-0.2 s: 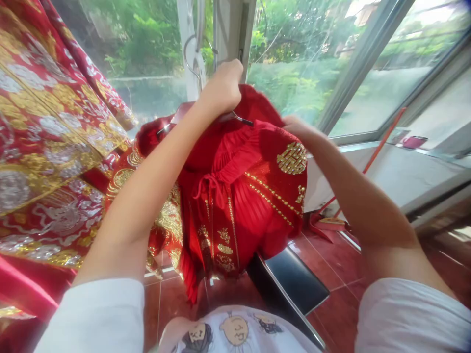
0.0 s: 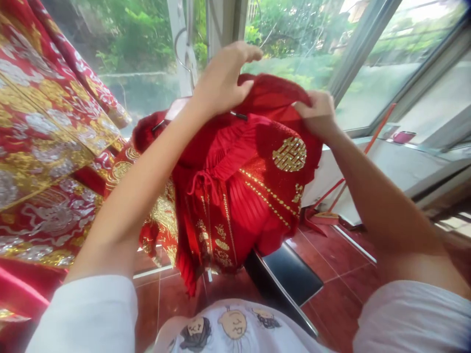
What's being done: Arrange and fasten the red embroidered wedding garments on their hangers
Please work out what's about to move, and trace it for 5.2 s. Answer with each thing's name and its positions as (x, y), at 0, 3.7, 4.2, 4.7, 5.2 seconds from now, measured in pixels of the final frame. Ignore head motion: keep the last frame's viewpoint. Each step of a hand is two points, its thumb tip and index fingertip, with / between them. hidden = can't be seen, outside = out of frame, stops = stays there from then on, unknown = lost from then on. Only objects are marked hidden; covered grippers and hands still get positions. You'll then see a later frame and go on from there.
red jacket with gold phoenix embroidery: (276, 98) (204, 180) (207, 183) (208, 180) (214, 183)
left hand: (256, 89)/(263, 70) (154, 76)/(156, 107) (151, 151)/(143, 142) (179, 220)/(168, 213) (226, 242)/(223, 252)
right hand: (299, 105)/(305, 108) (223, 85)/(237, 101) (246, 137)/(244, 126) (227, 215)/(237, 199) (226, 233)/(233, 199)

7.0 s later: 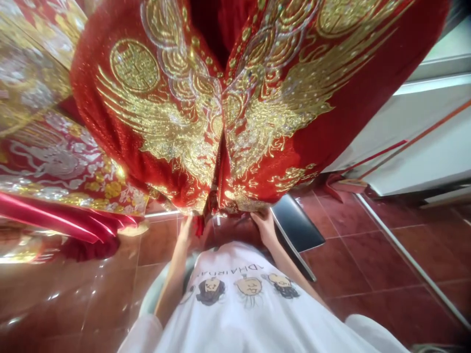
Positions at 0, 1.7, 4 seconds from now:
red jacket with gold phoenix embroidery: (224, 113) (219, 119) (227, 128)
left hand: (194, 211)/(197, 215) (226, 214)/(222, 210) (226, 215)/(226, 218)
right hand: (251, 213)/(257, 205) (235, 216)/(237, 206) (229, 223)/(234, 231)

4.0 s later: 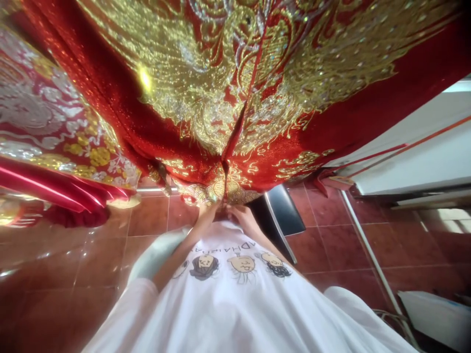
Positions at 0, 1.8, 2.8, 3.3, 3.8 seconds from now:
red jacket with gold phoenix embroidery: (239, 98) (245, 80) (258, 70) (281, 52) (255, 44)
right hand: (226, 205)/(229, 214) (223, 178)/(231, 185) unknown

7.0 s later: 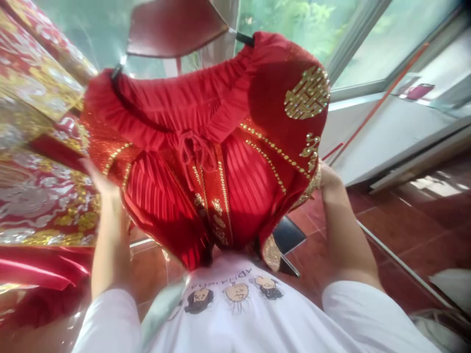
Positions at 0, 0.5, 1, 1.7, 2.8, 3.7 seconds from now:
red jacket with gold phoenix embroidery: hidden hidden (267, 241) (258, 257) stops
red pleated drawstring skirt: (206, 162) (181, 162) (199, 156) (201, 168) stops

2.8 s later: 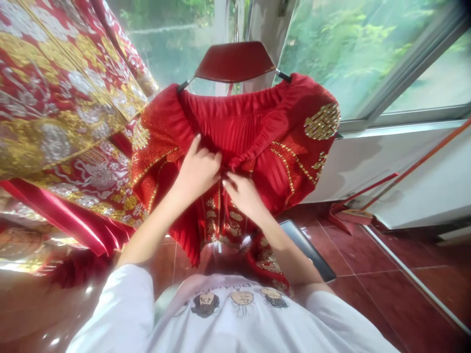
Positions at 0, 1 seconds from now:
left hand: (218, 169)/(220, 161) (206, 175)/(217, 176)
right hand: (225, 180)/(219, 178) (234, 212)/(238, 224)

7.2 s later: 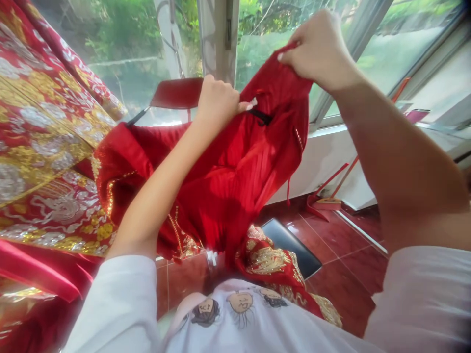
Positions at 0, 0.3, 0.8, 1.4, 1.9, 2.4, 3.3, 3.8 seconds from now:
red pleated drawstring skirt: (217, 186) (211, 197) (207, 191) (202, 189) (196, 186) (199, 194) (202, 182) (197, 178)
left hand: (253, 105)/(243, 110) (236, 96)/(238, 98) (229, 107)/(251, 102) (125, 130)/(118, 152) (101, 67)/(87, 109) unknown
right hand: (285, 58)/(299, 55) (234, 120)/(221, 113) (267, 128)/(268, 110) (226, 96)/(213, 95) (223, 104)/(209, 92) (238, 111)/(240, 122) (254, 113)/(244, 108) (277, 179)/(283, 170)

